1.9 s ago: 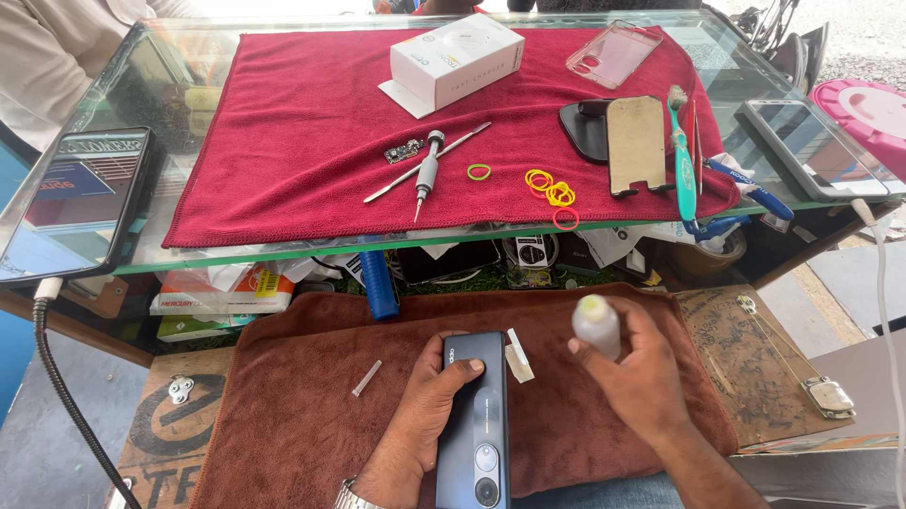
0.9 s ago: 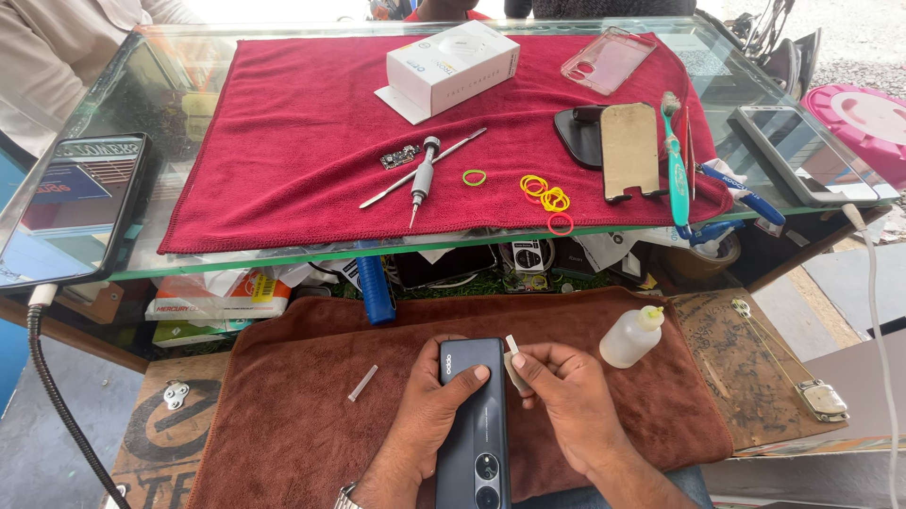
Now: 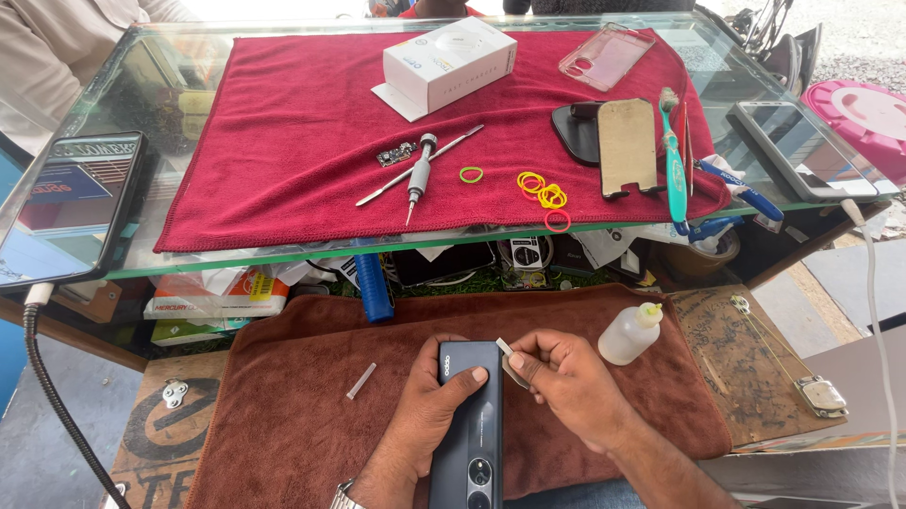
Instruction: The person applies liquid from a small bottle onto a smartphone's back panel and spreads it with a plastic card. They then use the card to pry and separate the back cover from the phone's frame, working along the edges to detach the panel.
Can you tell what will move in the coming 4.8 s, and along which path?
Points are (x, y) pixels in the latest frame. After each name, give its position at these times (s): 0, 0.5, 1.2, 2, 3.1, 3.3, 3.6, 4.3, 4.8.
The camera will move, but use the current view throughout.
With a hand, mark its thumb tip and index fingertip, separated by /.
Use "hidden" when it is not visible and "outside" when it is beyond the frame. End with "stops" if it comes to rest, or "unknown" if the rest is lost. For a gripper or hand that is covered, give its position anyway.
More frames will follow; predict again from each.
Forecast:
small squeeze bottle with yellow needle cap: (628, 334) (628, 334) (628, 334) (628, 334) (628, 334) (631, 332) (586, 325) (555, 321) (606, 329)
left hand: (484, 368)/(469, 346) (488, 371)/(473, 349) (486, 368)/(471, 350) (486, 367)/(470, 350) (465, 353)/(457, 342) stops
right hand: (513, 358)/(502, 365) (515, 366)/(513, 381) (511, 367)/(511, 390) (513, 370)/(511, 392) (652, 325)/(669, 290) (615, 341)/(655, 297) (592, 348)/(595, 298) (583, 338)/(557, 297) (604, 351)/(680, 320)

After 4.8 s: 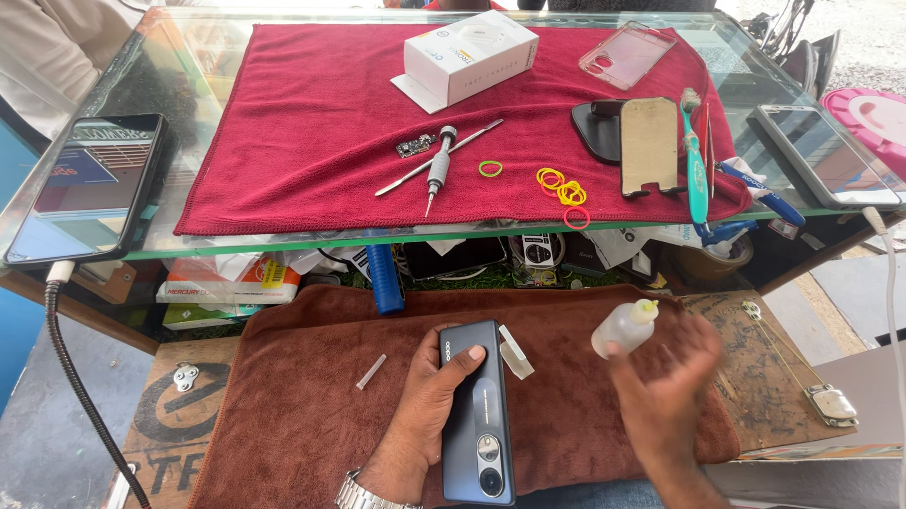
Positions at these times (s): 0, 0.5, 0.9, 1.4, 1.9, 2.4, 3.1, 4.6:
small squeeze bottle with yellow needle cap: (623, 328) (623, 328) (623, 328) (623, 328) (623, 328) (623, 328) (623, 328) (604, 325)
thin translucent plastic prying card: (515, 353) (517, 357) (517, 360) (519, 367) (518, 373) stops
right hand: (618, 351)/(697, 323) (525, 361)/(510, 361) (518, 362)/(511, 372) (520, 367)/(508, 381) (521, 375)/(510, 391) (520, 383)/(514, 405) (519, 381)/(509, 400) (585, 339)/(616, 305)

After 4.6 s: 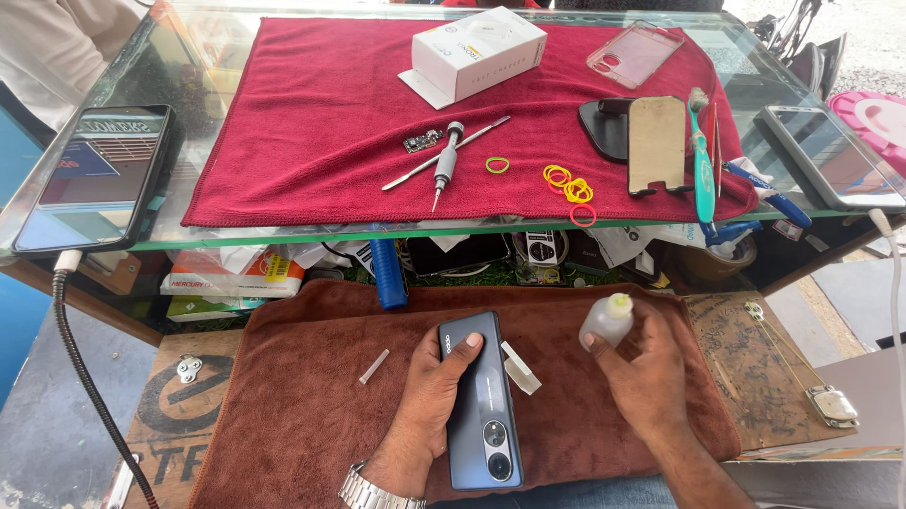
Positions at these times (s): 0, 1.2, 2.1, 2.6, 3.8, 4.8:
small squeeze bottle with yellow needle cap: (606, 322) (609, 324) (609, 324) (609, 324) (585, 333) (603, 331)
thin translucent plastic prying card: (521, 370) (517, 375) (518, 395) (519, 401) (527, 403) (526, 406)
right hand: (587, 337)/(619, 303) (518, 374)/(509, 380) (521, 399)/(511, 401) (523, 405)/(509, 407) (598, 354)/(593, 311) (583, 372)/(597, 346)

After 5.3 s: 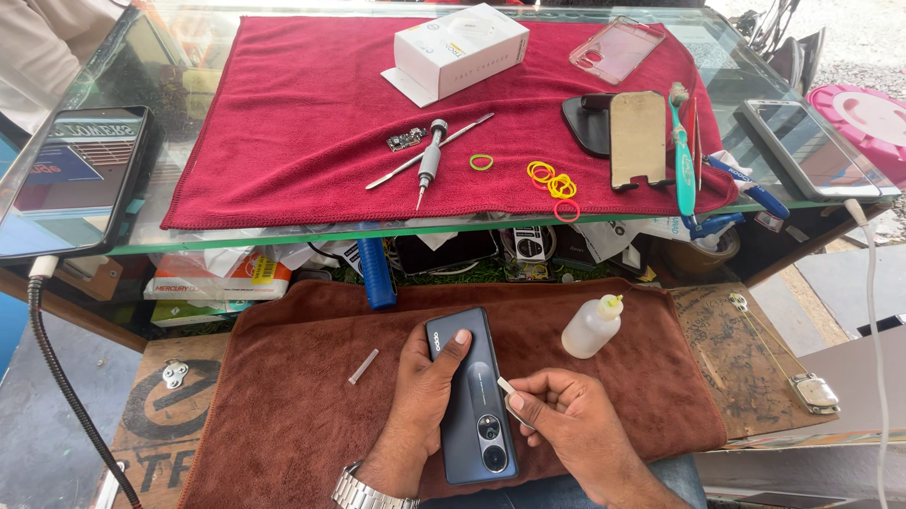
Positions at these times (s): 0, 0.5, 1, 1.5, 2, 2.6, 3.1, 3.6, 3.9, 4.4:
thin translucent plastic prying card: (511, 396) (512, 405) (514, 418) (514, 428) (515, 431) (513, 421) (513, 410) stops
right hand: (513, 397)/(502, 394) (517, 407)/(504, 402) (519, 421)/(509, 417) (520, 428)/(511, 428) (521, 435)/(512, 434) (521, 421)/(511, 419) (520, 409)/(510, 404) (520, 410)/(507, 417) stops

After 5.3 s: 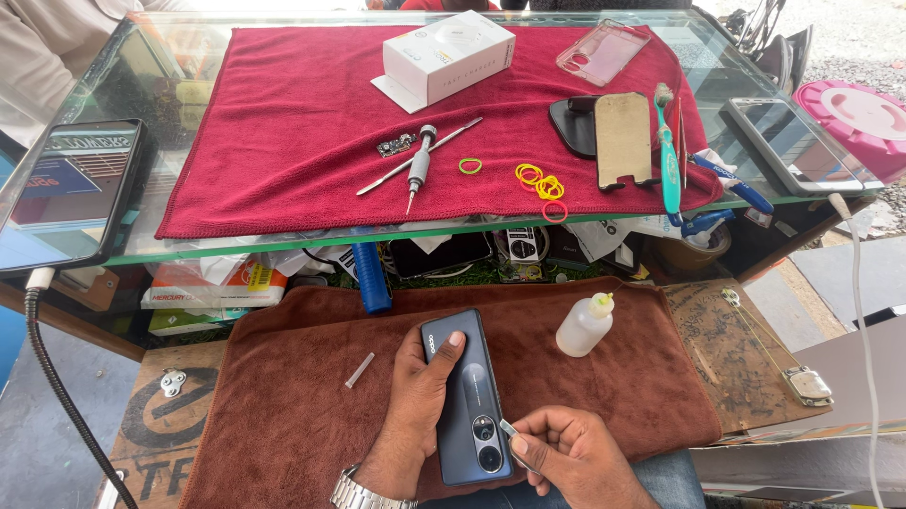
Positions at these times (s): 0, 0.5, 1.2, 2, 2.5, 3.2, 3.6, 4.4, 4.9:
left hand: (458, 334)/(453, 333) (447, 327)/(447, 326) (447, 325)/(445, 326) (450, 328)/(447, 330) (452, 330)/(448, 330) (448, 329)/(444, 329) (449, 330)/(445, 330) (434, 328)/(425, 328) (431, 328)/(423, 326)
right hand: (517, 436)/(508, 441) (564, 344)/(604, 331) (571, 367)/(575, 311) (523, 431)/(513, 425) (526, 448)/(515, 441) (526, 446)/(516, 443) (524, 448)/(517, 447) (529, 434)/(522, 429) (525, 439)/(516, 434)

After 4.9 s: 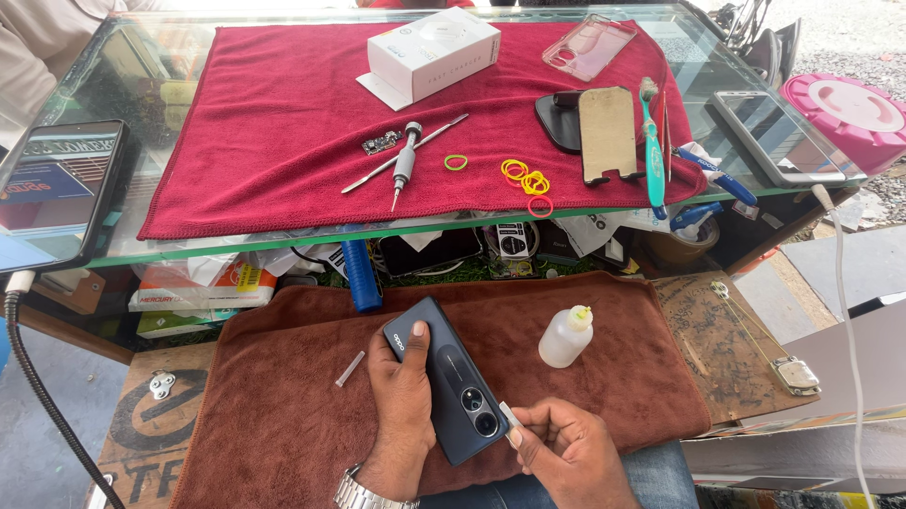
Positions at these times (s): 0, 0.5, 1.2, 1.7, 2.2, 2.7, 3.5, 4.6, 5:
dark blue Oppo smartphone: (447, 380) (443, 374) (438, 373) (450, 349) (445, 367) (431, 384) (426, 380) (429, 412) (430, 411)
thin translucent plastic prying card: (511, 423) (514, 410) (511, 410) (531, 364) (520, 354) (502, 363) (508, 355) (500, 372) (501, 372)
left hand: (420, 324)/(413, 323) (413, 325)/(406, 327) (407, 323)/(398, 324) (419, 332)/(396, 323) (413, 380)/(387, 363) (473, 388)/(483, 353) (485, 396)/(482, 346) (491, 445)/(470, 365) (491, 446)/(473, 367)
right hand: (517, 432)/(507, 428) (513, 424)/(511, 416) (508, 423)/(508, 420) (531, 373)/(527, 362) (525, 367)/(520, 357) (509, 377)/(504, 364) (541, 373)/(588, 341) (567, 356)/(567, 314) (567, 354)/(560, 317)

